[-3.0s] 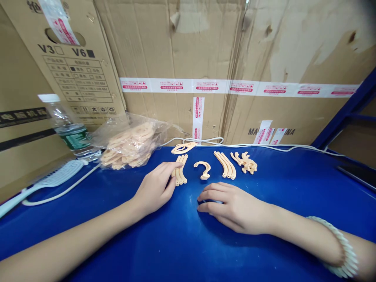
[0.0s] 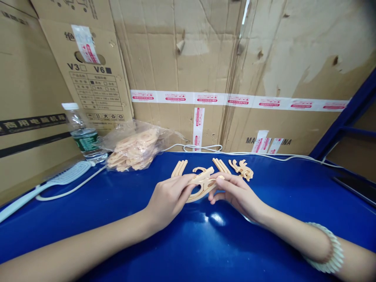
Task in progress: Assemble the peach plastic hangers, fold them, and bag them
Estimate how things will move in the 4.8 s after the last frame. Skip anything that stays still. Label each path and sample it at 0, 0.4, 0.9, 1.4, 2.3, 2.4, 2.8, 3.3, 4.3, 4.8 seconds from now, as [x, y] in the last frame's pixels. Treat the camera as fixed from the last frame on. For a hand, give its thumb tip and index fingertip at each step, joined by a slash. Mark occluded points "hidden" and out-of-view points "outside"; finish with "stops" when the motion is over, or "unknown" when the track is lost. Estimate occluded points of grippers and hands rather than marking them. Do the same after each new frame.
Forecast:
peach folding hanger body (curved arm): [199, 186] [194, 182] [192, 179] [203, 193] [196, 218] [196, 219] [187, 232] [184, 208] [190, 207] [191, 200]
small peach hanger extension piece: hidden hidden hidden hidden [239, 232] [240, 239] [248, 256] [241, 158] [239, 168] [239, 168]
left hand: [192, 187]/[199, 181] [188, 176]/[192, 174] [182, 168]/[183, 172] [203, 195]/[203, 201] [203, 203]/[201, 216] [203, 203]/[200, 217] [203, 204]/[200, 220] [202, 185]/[201, 186] [198, 188]/[205, 179] [199, 179]/[202, 185]
right hand: [215, 179]/[208, 184] [211, 183]/[211, 185] [222, 169]/[226, 173] [214, 181]/[217, 180] [213, 210]/[209, 212] [214, 213]/[212, 217] [217, 230]/[212, 240] [241, 165]/[236, 161] [209, 225]/[206, 224] [202, 225]/[203, 226]

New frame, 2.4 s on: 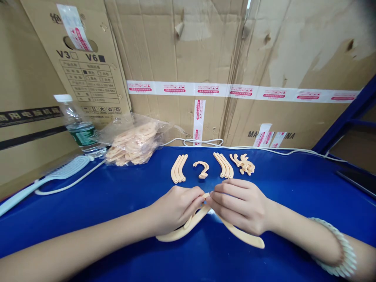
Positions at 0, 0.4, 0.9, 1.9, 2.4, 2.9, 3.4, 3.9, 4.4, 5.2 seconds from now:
peach folding hanger body (curved arm): [197, 214] [188, 226] [184, 202] [190, 201] [192, 195] [187, 184] [185, 184] [184, 184] [182, 183] [184, 186]
small peach hanger extension piece: [242, 233] [251, 251] [243, 151] [241, 162] [241, 162] [241, 162] [241, 162] [241, 162] hidden hidden
curved peach hanger arm: hidden hidden hidden hidden [203, 186] [221, 179] [228, 179] [228, 178] [240, 159] [226, 166]
left hand: [204, 198]/[200, 211] [204, 198]/[201, 214] [203, 180]/[202, 180] [198, 182]/[205, 173] [199, 173]/[203, 180] [194, 170]/[193, 183] [193, 169]/[192, 184] [191, 169]/[189, 181] [187, 166]/[185, 178] [192, 169]/[189, 182]
right hand: [216, 208]/[213, 211] [219, 224]/[213, 234] [243, 158]/[238, 155] [210, 219]/[207, 218] [203, 220]/[204, 220] [208, 193]/[209, 194] [207, 194]/[212, 202] [208, 194]/[212, 203] [227, 171]/[216, 175] [219, 175]/[212, 174]

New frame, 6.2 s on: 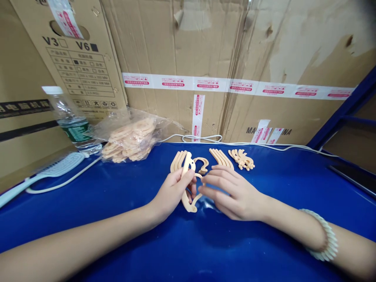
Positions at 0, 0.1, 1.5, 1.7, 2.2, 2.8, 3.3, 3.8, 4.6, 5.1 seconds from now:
peach folding hanger body (curved arm): [186, 186] [187, 186] [189, 185] [189, 181] [188, 180] [189, 193] [190, 197] [190, 198] [173, 198] [179, 195]
small peach hanger extension piece: hidden hidden [196, 182] [196, 179] [220, 182] [224, 198] [221, 196] [220, 193] [238, 159] [248, 153]
peach hanger hook: [199, 186] [199, 187] [202, 211] [202, 209] [196, 214] hidden hidden hidden [184, 207] [192, 200]
left hand: [198, 169]/[195, 182] [198, 170]/[196, 183] [202, 175]/[201, 187] [200, 174]/[199, 185] [198, 174]/[202, 175] [199, 185]/[201, 180] [199, 189]/[192, 195] [201, 189]/[193, 193] [196, 169]/[195, 181] [197, 168]/[194, 175]
right hand: [213, 195]/[200, 191] [212, 201]/[199, 198] [217, 186]/[205, 174] [216, 180]/[207, 169] [214, 170]/[207, 170] [208, 184]/[201, 190] [207, 190]/[216, 205] [208, 191]/[212, 203] [232, 150]/[228, 156] [247, 151]/[239, 154]

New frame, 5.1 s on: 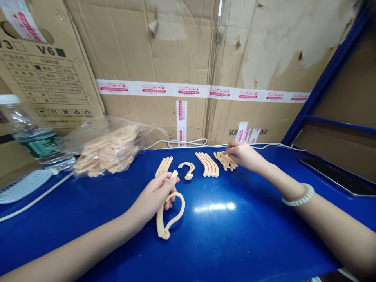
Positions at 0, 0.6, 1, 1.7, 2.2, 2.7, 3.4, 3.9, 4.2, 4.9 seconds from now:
peach folding hanger body (curved arm): [163, 206] [164, 204] [167, 202] [178, 171] [166, 195] [164, 194] [164, 192] [157, 165] [157, 172] [159, 173]
small peach hanger extension piece: [230, 155] [226, 158] [222, 160] [222, 160] [222, 160] [222, 160] [222, 160] hidden hidden hidden
peach hanger hook: [177, 210] [180, 205] [183, 192] [205, 179] [206, 190] [206, 193] [205, 194] [208, 175] [206, 176] [202, 173]
left hand: [181, 175]/[178, 183] [176, 174]/[174, 180] [174, 173]/[170, 178] [183, 198]/[196, 188] [184, 203]/[188, 209] [179, 205]/[187, 211] [180, 204]/[185, 211] [164, 179]/[170, 184] [146, 177]/[160, 178] [158, 191]/[161, 184]
right hand: [229, 153]/[222, 157] [221, 164]/[211, 167] [188, 226]/[177, 212] [194, 199]/[197, 196] [192, 208]/[195, 204] [190, 215]/[192, 209] [190, 218]/[191, 213] [196, 183]/[198, 183] [196, 185]/[195, 183] [195, 180]/[191, 178]

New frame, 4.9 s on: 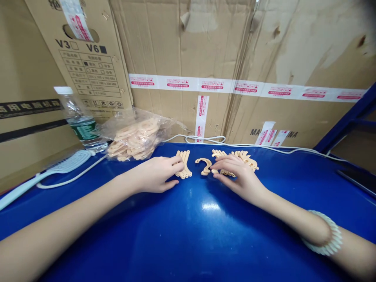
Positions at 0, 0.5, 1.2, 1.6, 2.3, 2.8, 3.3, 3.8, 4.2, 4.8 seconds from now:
peach folding hanger body (curved arm): [178, 164] [177, 164] [175, 161] [177, 154] stops
curved peach hanger arm: [233, 160] [233, 160] [233, 160] [231, 154] [228, 154] stops
peach hanger hook: [221, 169] [205, 165] [206, 165] [206, 165] [206, 165] [203, 166] [199, 149] stops
stack of peach hanger hooks: [204, 165] [204, 165] [204, 165] [204, 165] [204, 165] [203, 169] [198, 149] stops
row of curved peach hanger arms: [185, 164] [185, 164] [185, 164] [184, 152] stops
right hand: [214, 175]/[210, 172] [205, 175]/[200, 169] [215, 206]/[214, 170] [215, 190]/[218, 161] [238, 161]/[233, 151] [208, 179]/[195, 162] [201, 159]/[191, 155] [206, 193]/[184, 185] [207, 190]/[186, 186] [207, 191]/[187, 187]

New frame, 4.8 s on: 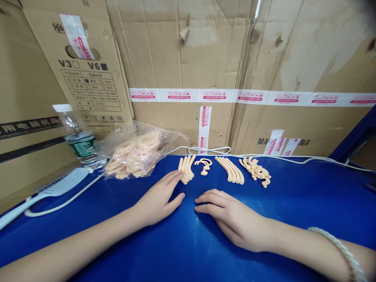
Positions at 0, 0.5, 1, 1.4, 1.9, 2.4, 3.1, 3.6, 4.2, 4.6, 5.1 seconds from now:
peach folding hanger body (curved arm): [180, 168] [180, 168] [180, 168] [180, 168] [180, 173] [179, 176] [182, 178] [184, 185] [182, 190] [184, 201] [184, 203]
peach hanger hook: [204, 166] [204, 166] [204, 166] [204, 166] [204, 166] [204, 166] [209, 170] [209, 180] [214, 177] [212, 180] [212, 180]
left hand: [183, 193]/[186, 175] [182, 192]/[186, 176] [179, 190]/[186, 177] [179, 189]/[185, 178] [176, 188]/[186, 185] [179, 191]/[185, 196] [183, 192]/[190, 197] [196, 202]/[188, 187] [203, 197]/[197, 197] [202, 201]/[200, 207] [203, 203]/[202, 210]
right hand: [216, 218]/[193, 213] [217, 218]/[193, 213] [217, 218]/[193, 213] [216, 218]/[193, 213] [216, 218]/[194, 213] [212, 177]/[205, 169] [212, 172]/[207, 170] [211, 189]/[211, 182] [212, 190]/[213, 191] [213, 192]/[213, 194] [211, 193]/[212, 197]

